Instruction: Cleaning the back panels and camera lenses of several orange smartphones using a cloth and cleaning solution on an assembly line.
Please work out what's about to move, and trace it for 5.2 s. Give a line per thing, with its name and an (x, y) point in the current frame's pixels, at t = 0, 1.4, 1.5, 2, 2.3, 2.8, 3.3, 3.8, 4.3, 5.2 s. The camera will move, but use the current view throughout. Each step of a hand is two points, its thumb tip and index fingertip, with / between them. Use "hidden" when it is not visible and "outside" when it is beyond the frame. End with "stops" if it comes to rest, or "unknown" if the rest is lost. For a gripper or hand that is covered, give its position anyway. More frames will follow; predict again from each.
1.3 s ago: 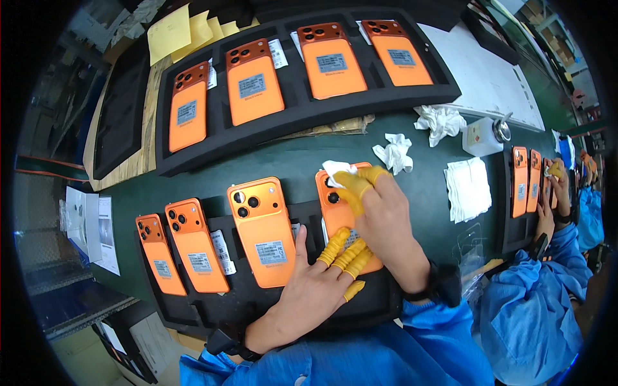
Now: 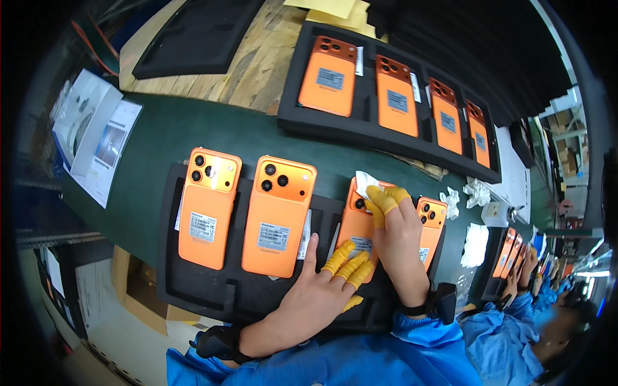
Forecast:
small white cleaning cloth: (366, 183) (362, 191) (365, 195) (376, 181) (390, 184) (376, 203) (380, 209) (395, 181) (382, 191) (461, 205)
left hand: (354, 299)/(352, 270) (351, 296)/(359, 267) (349, 294)/(361, 269) (349, 296)/(350, 273) (348, 297)/(346, 278) (353, 296)/(356, 268) (351, 295)/(354, 270) (347, 296)/(354, 263) (348, 295)/(353, 263) (333, 294)/(340, 265)
right hand: (375, 212)/(372, 190) (375, 223)/(370, 195) (376, 220)/(372, 194) (381, 196)/(388, 189) (392, 200)/(399, 193) (377, 222)/(384, 209) (400, 222)/(396, 207) (409, 199)/(414, 194) (404, 208)/(404, 203) (464, 221)/(472, 214)

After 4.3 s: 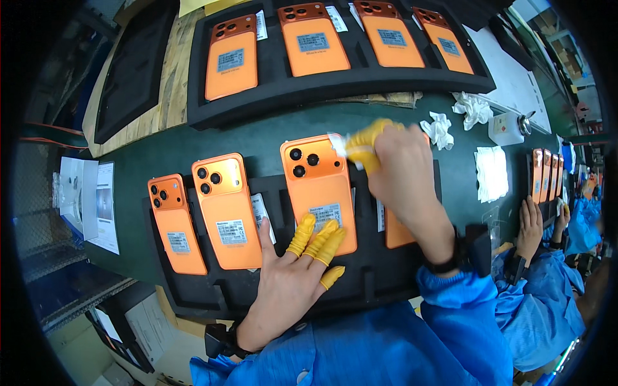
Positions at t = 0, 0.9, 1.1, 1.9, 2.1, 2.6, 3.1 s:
small white cleaning cloth: (340, 146) (443, 133) (453, 209) (541, 132) (516, 118) (452, 97) (250, 162)
black foam tray holding four orange phones: (285, 244) (285, 244) (288, 238) (320, 210) (321, 223) stops
left hand: (340, 271)/(334, 235) (312, 276)/(306, 245) (158, 257)/(138, 235) (169, 248)/(148, 233) (159, 257)/(138, 244) (269, 281)/(259, 259) (314, 268)/(306, 244)
right hand: (375, 156)/(370, 151) (455, 153)/(462, 140) (450, 218)/(455, 214) (537, 142)/(542, 137) (522, 128)/(524, 125) (467, 121)/(469, 103) (281, 175)/(256, 159)

